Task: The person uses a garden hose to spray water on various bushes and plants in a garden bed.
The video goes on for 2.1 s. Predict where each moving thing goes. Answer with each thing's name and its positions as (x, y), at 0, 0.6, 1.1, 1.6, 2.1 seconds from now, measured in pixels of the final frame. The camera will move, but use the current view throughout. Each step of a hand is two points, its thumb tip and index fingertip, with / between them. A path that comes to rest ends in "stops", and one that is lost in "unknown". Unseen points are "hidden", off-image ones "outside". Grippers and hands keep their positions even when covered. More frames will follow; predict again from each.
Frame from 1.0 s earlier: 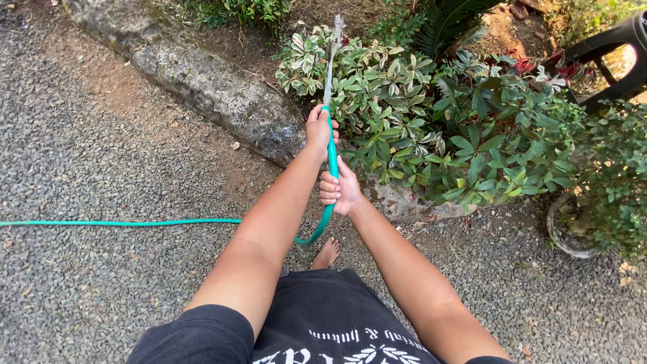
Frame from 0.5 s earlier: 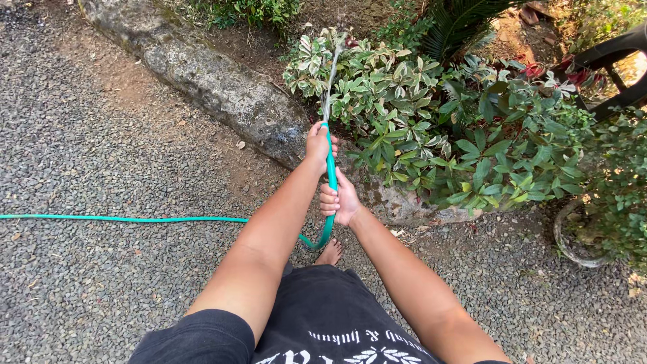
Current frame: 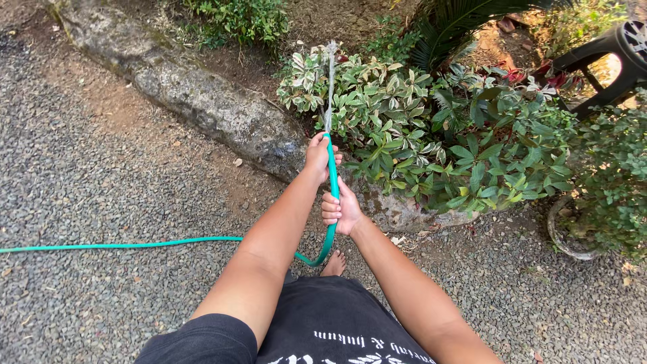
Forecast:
green garden hose: (334, 180) (332, 188) stops
left hand: (325, 138)/(328, 133) (326, 147)/(328, 144) (321, 150)/(322, 147) (318, 154)/(318, 150) (324, 151)/(325, 147)
right hand: (340, 175)/(341, 203) (337, 183)/(337, 209) (334, 185)/(335, 211) (332, 190)/(335, 217) (335, 190)/(336, 217)

